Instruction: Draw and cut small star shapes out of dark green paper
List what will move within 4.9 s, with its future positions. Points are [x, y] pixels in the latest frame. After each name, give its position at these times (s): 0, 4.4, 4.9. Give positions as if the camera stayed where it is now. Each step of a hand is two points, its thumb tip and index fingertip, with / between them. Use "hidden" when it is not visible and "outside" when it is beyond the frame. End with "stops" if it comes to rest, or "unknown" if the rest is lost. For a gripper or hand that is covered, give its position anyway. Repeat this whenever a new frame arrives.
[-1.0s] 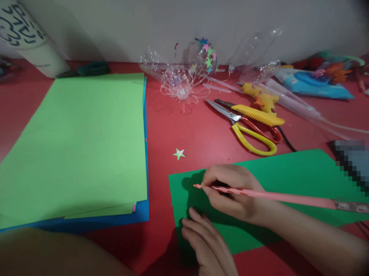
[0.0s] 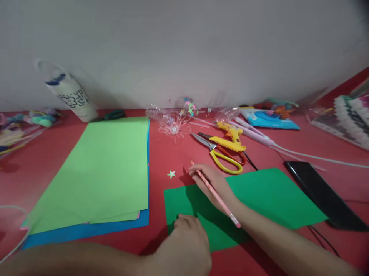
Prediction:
scissors with yellow and red handles: [216, 151] [235, 209] [227, 224]
large dark green paper sheet: [244, 201] [198, 146] [205, 164]
left hand: [194, 234]/[190, 228] [185, 164]/[155, 123] [166, 177]/[177, 135]
right hand: [195, 176]/[190, 173] [228, 217]/[228, 226] [226, 240]/[229, 240]

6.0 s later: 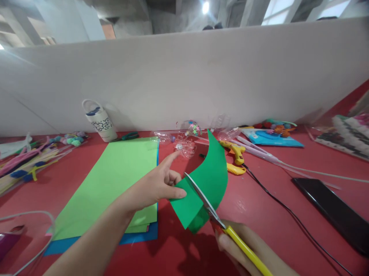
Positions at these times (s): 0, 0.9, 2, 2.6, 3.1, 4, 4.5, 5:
scissors with yellow and red handles: [221, 224] [219, 198] [229, 157] [251, 152] [231, 159] [243, 150] [243, 148] [226, 162]
large dark green paper sheet: [208, 182] [219, 177] stops
small dark green paper piece: hidden [189, 219] [192, 183] [202, 169] [192, 178] [195, 157] [206, 161] [161, 129]
left hand: [188, 191]/[179, 152] [191, 213]/[202, 193] [200, 185]/[198, 188] [210, 169]/[210, 171] [201, 175]/[200, 176] [204, 157]/[196, 158] [206, 163]/[203, 167] [160, 134]/[156, 137]
right hand: [213, 236]/[224, 249] [208, 210]/[225, 216] [205, 175]/[212, 173] [217, 170]/[224, 168] [206, 175]/[213, 174] [200, 157]/[215, 161] [214, 155]/[218, 166] unknown

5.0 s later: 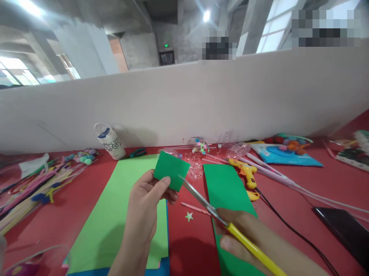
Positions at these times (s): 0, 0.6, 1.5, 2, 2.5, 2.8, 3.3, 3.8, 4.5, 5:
scissors with yellow and red handles: [241, 208] [220, 226] [220, 227] [222, 226] [219, 226] [219, 227] [216, 223] [232, 195] [260, 184] [243, 195]
small dark green paper piece: [172, 170] [177, 175] [177, 180] [182, 182] [187, 180] [190, 181] [193, 180] [193, 191] [226, 206] [216, 216]
curved dark green paper scrap: hidden hidden hidden hidden hidden hidden hidden [188, 207] [199, 222] [208, 254]
left hand: [171, 177]/[167, 179] [177, 182]/[175, 184] [171, 179]/[166, 185] [177, 180]/[167, 188] [187, 186]/[184, 193] [190, 190]/[188, 199] [187, 186]/[186, 191] [185, 192]/[180, 195] [202, 196]/[197, 212] [202, 197]/[206, 208]

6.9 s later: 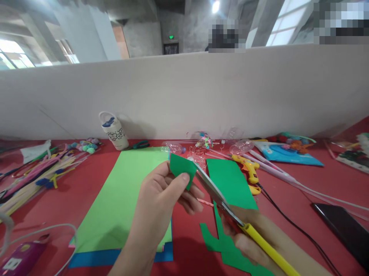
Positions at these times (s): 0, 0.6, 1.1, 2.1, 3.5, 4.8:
scissors with yellow and red handles: [238, 222] [235, 224] [236, 225] [237, 226] [264, 200] hidden
small dark green paper piece: [183, 169] [187, 172] [187, 172] [187, 173] [222, 197] [193, 168]
left hand: [192, 172]/[191, 176] [195, 175]/[194, 180] [196, 175]/[195, 180] [195, 176]/[193, 181] [214, 199]/[208, 203] [192, 175]/[184, 173]
right hand: [236, 237]/[236, 241] [226, 235]/[236, 245] [228, 235]/[241, 243] [226, 237]/[236, 244] [237, 206]/[243, 228] unknown

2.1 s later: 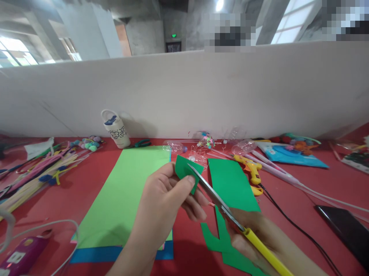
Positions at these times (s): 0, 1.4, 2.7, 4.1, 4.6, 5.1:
scissors with yellow and red handles: [239, 226] [267, 201] hidden [239, 223] [239, 224] [236, 227]
small dark green paper piece: [189, 172] [225, 197] [195, 167] stops
left hand: [198, 176]/[195, 180] [216, 199]/[209, 203] [194, 174]/[186, 172] [199, 177]/[191, 183] [198, 177]/[190, 183] [198, 178]/[190, 186]
right hand: [228, 237]/[238, 245] [240, 206]/[246, 228] unknown

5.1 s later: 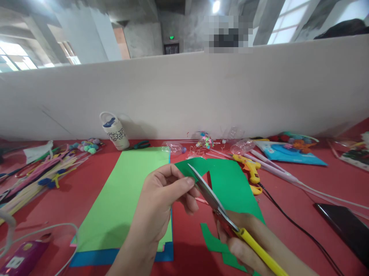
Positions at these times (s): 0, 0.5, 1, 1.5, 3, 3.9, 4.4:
scissors with yellow and red handles: [234, 226] [235, 226] [235, 226] [236, 222] [261, 203] [240, 220] [238, 224]
small dark green paper piece: [193, 168] [193, 169] [193, 169] [194, 170] [211, 184] [203, 182] [202, 183]
left hand: [196, 179]/[187, 186] [198, 181]/[190, 188] [199, 181]/[191, 186] [186, 170]/[181, 170] [214, 183]/[207, 187] [205, 181]/[208, 187] [208, 182]/[210, 189]
right hand: [225, 238]/[235, 246] [225, 235]/[233, 245] [223, 234]/[238, 242] [227, 237]/[239, 240] [230, 209]/[236, 217] [227, 222]/[224, 230] [227, 229]/[220, 236]

